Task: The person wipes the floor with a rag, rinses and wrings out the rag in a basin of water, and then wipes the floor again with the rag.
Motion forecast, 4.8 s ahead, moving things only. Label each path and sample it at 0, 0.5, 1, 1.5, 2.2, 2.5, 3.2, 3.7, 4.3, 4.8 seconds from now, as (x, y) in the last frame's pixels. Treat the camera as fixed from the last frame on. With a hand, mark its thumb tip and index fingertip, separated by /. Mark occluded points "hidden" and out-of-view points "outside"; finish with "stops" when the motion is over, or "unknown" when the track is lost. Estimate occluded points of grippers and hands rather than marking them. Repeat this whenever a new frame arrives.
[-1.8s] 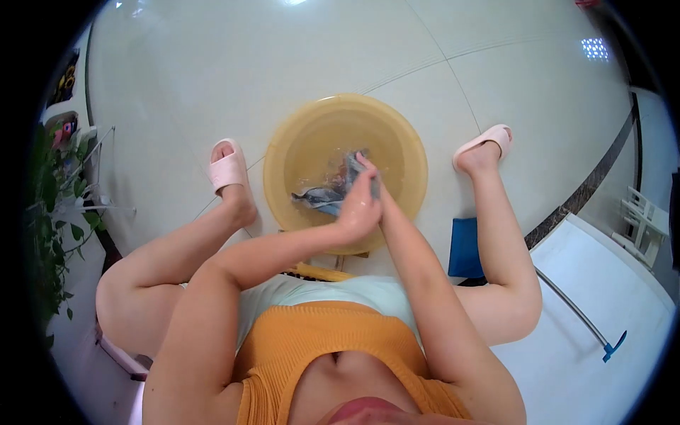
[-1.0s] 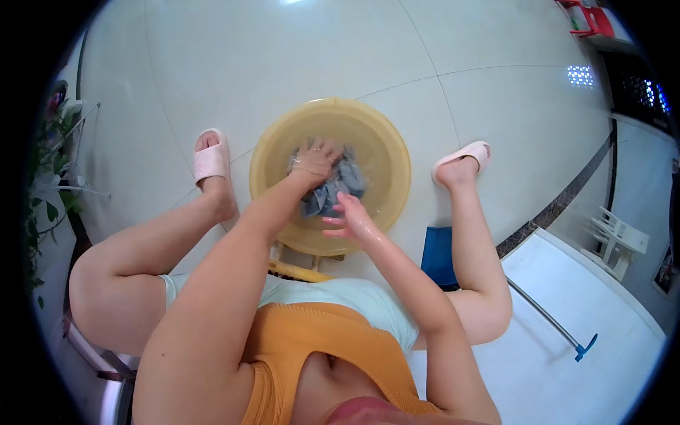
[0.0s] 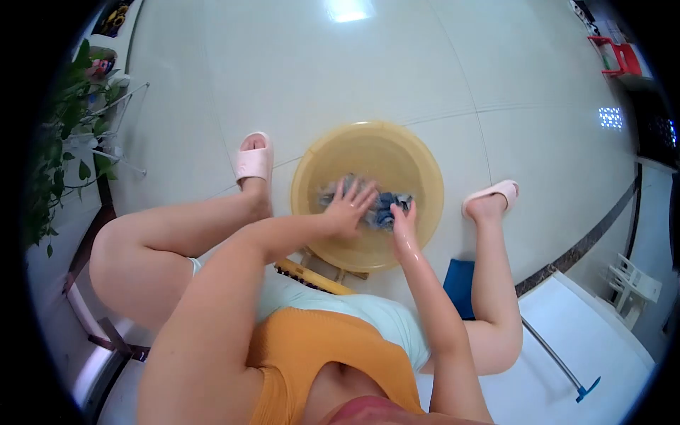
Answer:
blue and gray checkered rag: (374, 206) (369, 199) (381, 218) (383, 209) (375, 212) (369, 216) (395, 233) (384, 226) (371, 224) (369, 223)
left hand: (357, 226)/(374, 192) (390, 236)/(400, 219) (399, 202)/(395, 210) (393, 209)/(397, 207) (388, 225)/(384, 224) (380, 231)/(375, 228) (401, 224)/(406, 232) (397, 222)/(393, 230) (379, 240)/(371, 227) (366, 235)/(356, 226)
right hand: (393, 204)/(408, 200) (403, 192)/(378, 187) (389, 205)/(383, 197) (412, 190)/(383, 181) (363, 200)/(368, 198) (357, 203)/(362, 199) (405, 183)/(380, 179) (388, 174)/(383, 189) (390, 187)/(380, 203) (391, 196)/(380, 198)

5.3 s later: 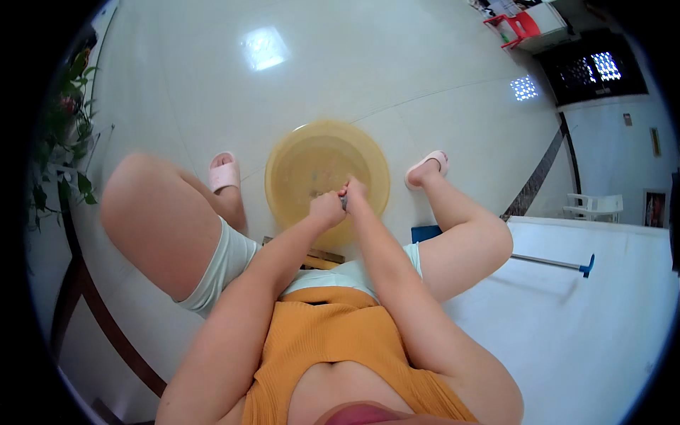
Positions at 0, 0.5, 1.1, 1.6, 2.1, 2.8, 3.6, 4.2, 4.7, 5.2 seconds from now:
blue and gray checkered rag: (344, 201) (354, 184) (360, 181) (383, 180) (399, 166) (414, 136) (403, 97) (212, 86) (137, 169) (163, 198)
left hand: (343, 206)/(333, 199) (352, 184)/(348, 179) (398, 133)/(384, 144) (392, 181)/(390, 161) (316, 136)/(324, 135) (413, 157)/(428, 150) outside/(323, 4) (166, 30)/(173, 35) (98, 188)/(97, 184) (160, 177)/(133, 189)
right hand: (348, 173)/(346, 181) (362, 171)/(357, 174) (360, 199)/(345, 170) (396, 149)/(391, 154) (477, 151)/(456, 152) (452, 144)/(449, 139) (446, 90)/(423, 70) (337, 43)/(306, 40) (179, 133)/(175, 139) (187, 164)/(189, 164)

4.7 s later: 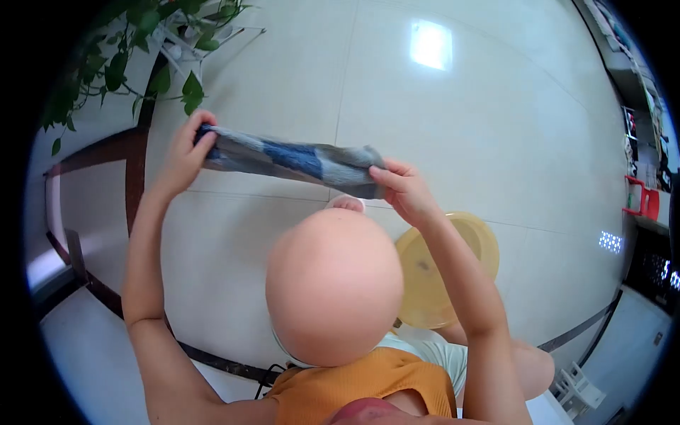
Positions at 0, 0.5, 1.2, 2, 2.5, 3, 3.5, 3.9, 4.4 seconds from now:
blue and gray checkered rag: (289, 161) (282, 169) (325, 86) (356, 140) (429, 133) (447, 111) (488, 133) (505, 160) (415, 147)
left hand: (210, 135)/(211, 127) (289, 140)/(249, 128) (351, 85)/(332, 50) (376, 177)/(375, 135) (452, 147)/(446, 102) (457, 126)/(457, 85) (501, 151)/(514, 120) (507, 177)/(515, 186) (404, 174)/(410, 167)
right hand: (373, 166)/(361, 161) (333, 157)/(333, 157) (376, 112)/(379, 110) (390, 196)/(386, 196) (474, 177)/(471, 177) (467, 172)/(466, 169) (488, 183)/(493, 187) (485, 181)/(485, 186) (420, 177)/(434, 165)

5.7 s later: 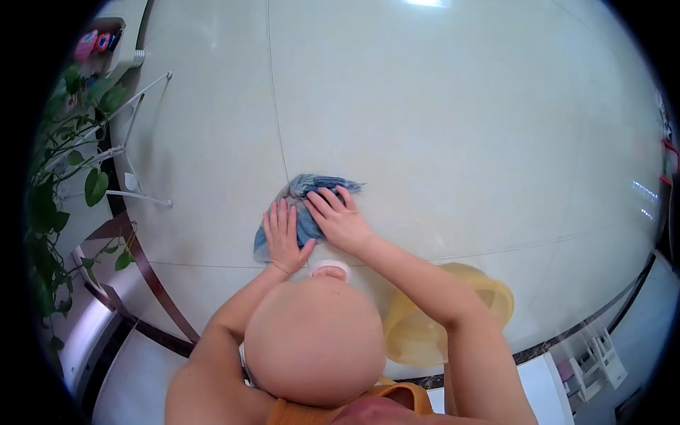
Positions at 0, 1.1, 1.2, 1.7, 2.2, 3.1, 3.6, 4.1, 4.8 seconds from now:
blue and gray checkered rag: (303, 212) (462, 33) (482, 36) (537, 154) (338, 100) (512, 32) (520, 28) (529, 47) (526, 36)
left hand: (310, 232)/(292, 202) (475, 34)/(461, 7) (511, 43)/(508, 21) (542, 164)/(558, 165) (348, 106)/(325, 78) (526, 32)/(525, 12) (528, 32)/(537, 18) (540, 57)/(547, 41) (543, 41)/(532, 11)
right hand: (323, 218)/(311, 198) (471, 36)/(472, 19) (503, 44)/(509, 29) (536, 178)/(550, 169) (352, 113)/(344, 83) (525, 43)/(533, 34) (525, 44)/(534, 36) (532, 66)/(543, 60) (534, 50)/(544, 41)

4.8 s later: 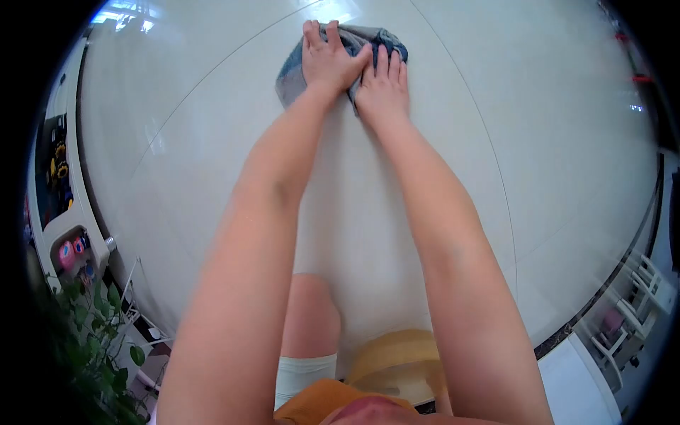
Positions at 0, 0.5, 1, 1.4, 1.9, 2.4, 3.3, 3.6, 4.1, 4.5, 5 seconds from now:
blue and gray checkered rag: (342, 64) (377, 80) (407, 144) (413, 130) (503, 132) (479, 237) (506, 271) (456, 294) (342, 298) (344, 227) (410, 217)
left hand: (369, 48)/(332, 21) (400, 81)/(400, 56) (421, 145)/(402, 110) (428, 125)/(400, 93) (512, 131)/(525, 114) (482, 245)/(503, 229) (509, 290)/(515, 284) (450, 316)/(454, 314) (338, 307)/(358, 301) (376, 229)/(367, 206) (426, 224)/(440, 214)
right hand: (361, 73)/(371, 45) (387, 116)/(407, 82) (419, 171)/(431, 133) (428, 145)/(428, 115) (512, 154)/(528, 137) (475, 250)/(494, 236) (509, 291)/(511, 290) (447, 320)/(452, 321) (359, 311)/(360, 301) (372, 210)/(375, 196) (446, 227)/(446, 211)

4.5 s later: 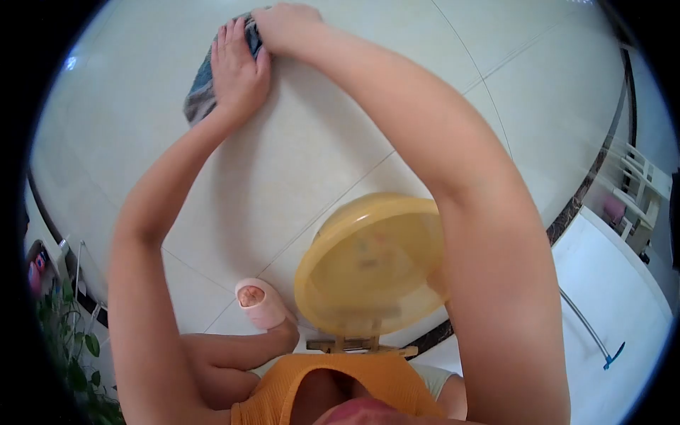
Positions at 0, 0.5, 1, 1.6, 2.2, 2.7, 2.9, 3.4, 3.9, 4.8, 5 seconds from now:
blue and gray checkered rag: (228, 62) (309, 32) (234, 190) (232, 241) (263, 244) (164, 248) (157, 252) (213, 254) (264, 228) (409, 82) (473, 113)
left hand: (265, 48)/(244, 19) (329, 29)/(342, 13) (230, 210)/(253, 186) (239, 254)/(202, 245) (273, 253)/(245, 233) (143, 250)/(121, 236) (178, 255)/(153, 241) (226, 257)/(204, 241) (285, 234)/(250, 213) (417, 77)/(398, 59) (487, 109)/(480, 95)
right hand: (259, 34)/(262, 25) (360, 30)/(356, 22) (266, 203)/(270, 187) (254, 232)/(257, 209) (242, 246)/(257, 241) (193, 249)/(182, 233) (177, 267)/(162, 258) (223, 249)/(215, 243) (278, 223)/(270, 213) (401, 61)/(405, 55) (479, 100)/(477, 95)

